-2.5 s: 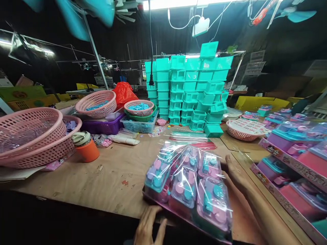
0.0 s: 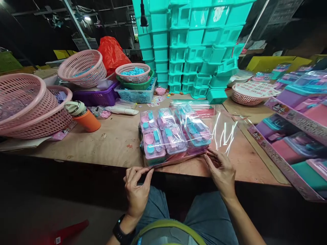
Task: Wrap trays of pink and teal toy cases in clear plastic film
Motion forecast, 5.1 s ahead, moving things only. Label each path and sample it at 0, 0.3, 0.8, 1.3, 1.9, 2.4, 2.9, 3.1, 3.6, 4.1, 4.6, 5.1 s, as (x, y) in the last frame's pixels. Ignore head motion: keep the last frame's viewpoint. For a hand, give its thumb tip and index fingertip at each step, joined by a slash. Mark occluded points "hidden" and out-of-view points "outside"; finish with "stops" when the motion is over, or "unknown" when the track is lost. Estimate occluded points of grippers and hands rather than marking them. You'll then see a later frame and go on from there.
tray of pink and teal toy cases: (175, 136) (175, 136) (175, 136) (175, 136) (175, 136) (175, 136) (175, 136) (175, 136) (170, 127) (167, 125) (166, 124) (165, 121)
clear plastic film sheet: (186, 133) (185, 132) (180, 132) (179, 132) (180, 132) (181, 131) (180, 131) (179, 131) (175, 125) (172, 122) (171, 121) (171, 117)
left hand: (151, 169)/(150, 171) (149, 168)/(150, 171) (150, 171)/(151, 173) (149, 172)/(151, 176) (149, 173)/(150, 177) (148, 168)/(151, 173) (149, 167)/(151, 173) (148, 165)/(150, 171) (142, 155)/(139, 156) (157, 152)/(134, 132) (148, 150)/(142, 137) (159, 148)/(132, 127)
right hand: (205, 155)/(206, 150) (206, 151)/(206, 153) (206, 154)/(205, 156) (213, 163)/(212, 162) (210, 159)/(210, 163) (208, 155)/(208, 156) (206, 152)/(207, 153) (206, 150)/(206, 151) (204, 141)/(209, 143) (207, 140)/(208, 135) (188, 142)/(185, 145) (190, 140)/(194, 124)

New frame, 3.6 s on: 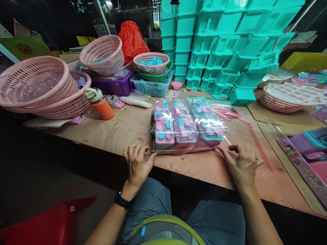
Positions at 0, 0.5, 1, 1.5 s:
tray of pink and teal toy cases: (187, 127) (185, 124) (182, 123) (182, 120)
clear plastic film sheet: (191, 125) (189, 122) (187, 120) (188, 116)
left hand: (152, 152)/(149, 152) (168, 150)/(148, 127) (159, 147)/(154, 133) (171, 147)/(147, 122)
right hand: (223, 147)/(227, 150) (229, 148)/(230, 142) (203, 146)/(198, 148) (205, 143)/(212, 127)

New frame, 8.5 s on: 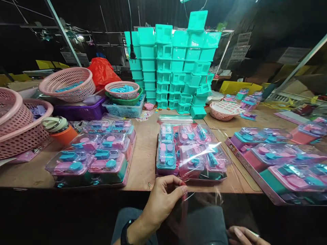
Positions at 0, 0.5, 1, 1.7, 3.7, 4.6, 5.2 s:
clear plastic film sheet: (209, 197) (205, 184) (210, 195) (211, 194) (201, 200) (185, 198) (191, 214)

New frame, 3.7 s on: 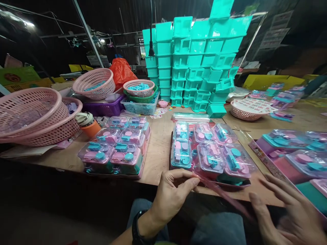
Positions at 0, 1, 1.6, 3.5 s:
clear plastic film sheet: (222, 204) (203, 199) (209, 216) hidden
left hand: (201, 178)/(202, 182) (194, 181)/(194, 183) (199, 191)/(204, 193) (197, 187)/(196, 180)

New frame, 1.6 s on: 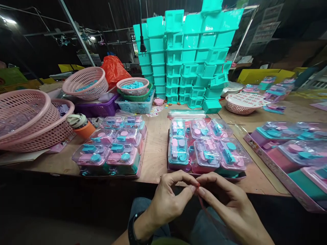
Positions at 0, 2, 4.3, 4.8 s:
clear plastic film sheet: (207, 211) hidden (201, 206) (213, 199)
left hand: (196, 186)/(201, 189) (194, 183)/(193, 176) (167, 184)/(165, 188) (166, 165)/(159, 170)

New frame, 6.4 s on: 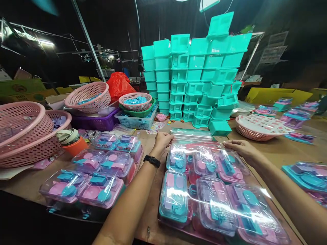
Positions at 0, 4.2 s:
clear plastic film sheet: (209, 184) (218, 222)
left hand: (175, 136)/(172, 139) outside

